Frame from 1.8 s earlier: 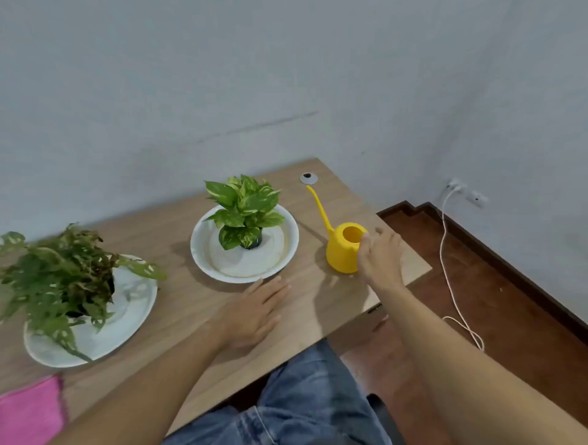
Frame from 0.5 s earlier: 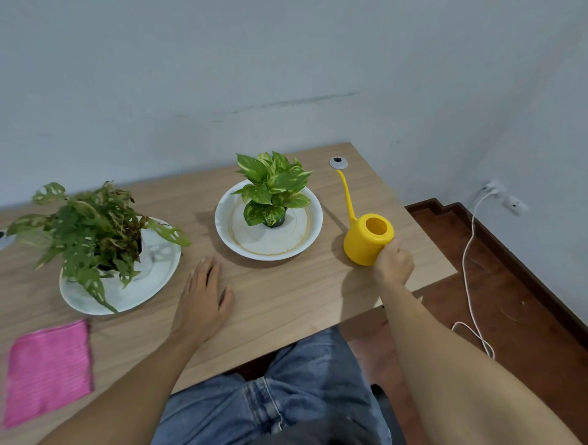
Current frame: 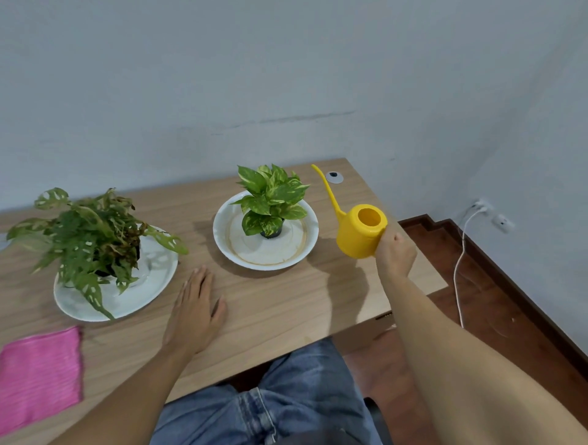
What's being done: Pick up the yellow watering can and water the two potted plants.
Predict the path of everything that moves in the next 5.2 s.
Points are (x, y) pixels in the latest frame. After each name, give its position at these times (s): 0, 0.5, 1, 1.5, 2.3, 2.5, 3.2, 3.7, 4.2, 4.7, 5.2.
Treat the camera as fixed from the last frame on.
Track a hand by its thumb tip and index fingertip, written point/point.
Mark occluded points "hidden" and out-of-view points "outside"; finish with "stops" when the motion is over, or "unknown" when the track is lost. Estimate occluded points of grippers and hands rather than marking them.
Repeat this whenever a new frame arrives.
yellow watering can: (360, 231) (357, 200) (354, 185) (369, 181) (357, 181) (355, 190) (304, 196) (255, 182) (209, 175) (221, 171) (233, 185)
left hand: (220, 298)/(207, 273) (221, 299)/(210, 274) (221, 298)/(209, 271) (220, 298)/(208, 272) (220, 297)/(208, 271) (218, 299)/(205, 272) (179, 332)/(171, 300) (171, 334)/(164, 305) stops
right hand: (392, 228)/(382, 250) (389, 175)/(392, 205) (383, 152)/(397, 179) (394, 142)/(411, 167) (384, 148)/(392, 173) (385, 156)/(394, 182) (329, 159)/(342, 182) (275, 140)/(286, 164) (226, 128)/(245, 156) (238, 129)/(254, 155) (247, 141)/(263, 162)

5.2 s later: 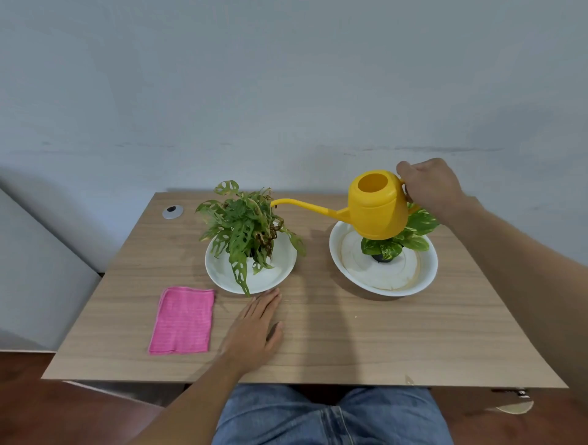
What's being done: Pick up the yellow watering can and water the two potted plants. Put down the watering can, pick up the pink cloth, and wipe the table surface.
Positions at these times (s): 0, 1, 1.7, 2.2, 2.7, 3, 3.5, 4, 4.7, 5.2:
yellow watering can: (377, 206) (403, 223) (500, 283) (519, 311) (514, 319) (513, 319) (498, 318) stops
left hand: (280, 322)/(277, 293) (280, 322)/(278, 294) (329, 324)/(332, 296) (369, 329)/(373, 301) (366, 330)/(372, 301) (368, 330)/(372, 300) (354, 329)/(356, 298) (295, 323)/(293, 295) (192, 337)/(188, 313) (156, 301)/(159, 283)
right hand: (402, 167)/(413, 189) (435, 189)/(443, 214) (560, 274)/(534, 285) (572, 320)/(553, 328) (563, 330)/(536, 341) (567, 332)/(534, 344) (513, 313)/(516, 294) (387, 295)/(384, 275) (248, 324)/(239, 310) (170, 317)/(174, 293)

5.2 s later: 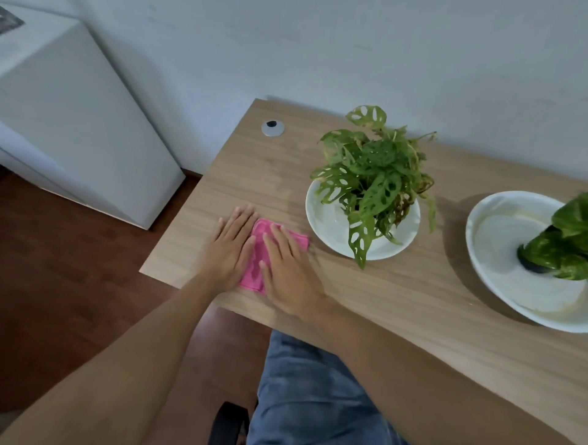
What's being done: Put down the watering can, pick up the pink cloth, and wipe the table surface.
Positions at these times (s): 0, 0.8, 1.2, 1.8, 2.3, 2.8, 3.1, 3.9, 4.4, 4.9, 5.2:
pink cloth: (266, 254) (281, 262) (330, 295) (353, 306) (396, 293) (445, 311) (417, 274) (406, 264) (447, 307) (430, 291) (496, 353)
left hand: (252, 234)/(254, 212) (253, 238)/(252, 212) (300, 260)/(302, 233) (321, 276)/(324, 253) (385, 289)/(390, 256) (386, 293)/(391, 259) (388, 293)/(393, 260) (382, 293)/(385, 261) stops
right hand: (265, 258)/(269, 230) (270, 259)/(272, 230) (323, 295)/(317, 261) (355, 304)/(351, 269) (396, 286)/(402, 255) (444, 311)/(454, 273) (421, 271)/(431, 240) (406, 254)/(412, 228) (444, 304)/(452, 267) (432, 291)/(437, 255) (497, 357)/(498, 312)

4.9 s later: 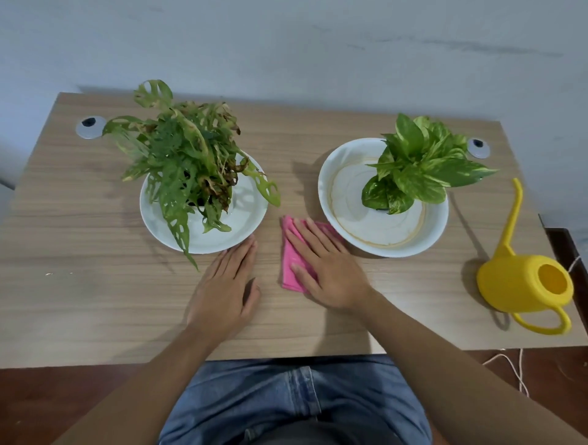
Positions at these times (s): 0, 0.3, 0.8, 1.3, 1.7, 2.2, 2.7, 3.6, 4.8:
pink cloth: (311, 254) (372, 290) (284, 239) (354, 286) (328, 271) (365, 290) (386, 295) (281, 233) (161, 289)
left hand: (255, 279)/(252, 241) (254, 278)/(251, 242) (254, 280)/(251, 241) (255, 279)/(249, 243) (255, 280)/(249, 243) (255, 280)/(249, 243) (255, 279)/(248, 243) (170, 294)/(163, 258) (47, 278)/(48, 244)
right hand: (296, 261)/(292, 225) (362, 299)/(354, 260) (266, 242)/(267, 209) (342, 295)/(335, 257) (314, 277)/(312, 240) (348, 296)/(345, 258) (371, 298)/(372, 261) (263, 235)/(268, 204) (149, 302)/(143, 262)

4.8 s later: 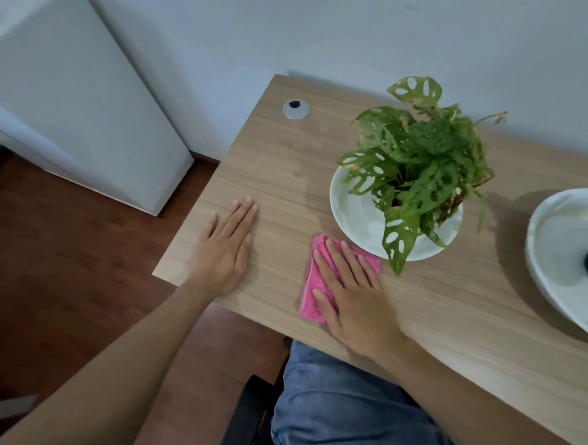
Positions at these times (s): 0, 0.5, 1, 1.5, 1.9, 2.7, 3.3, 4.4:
pink cloth: (336, 280) (271, 231) (347, 288) (294, 251) (402, 305) (267, 247) (269, 254) (278, 264)
left hand: (248, 232)/(253, 203) (240, 229)/(244, 200) (250, 234)/(247, 202) (246, 232)/(247, 202) (248, 233)/(248, 203) (241, 228)/(245, 200) (248, 234)/(260, 209) (421, 304)/(434, 276)
right hand: (322, 287)/(325, 247) (249, 241)/(253, 207) (333, 298)/(335, 257) (276, 257)/(277, 220) (385, 311)/(381, 270) (247, 253)/(250, 217) (271, 269)/(284, 228) (478, 309)/(492, 274)

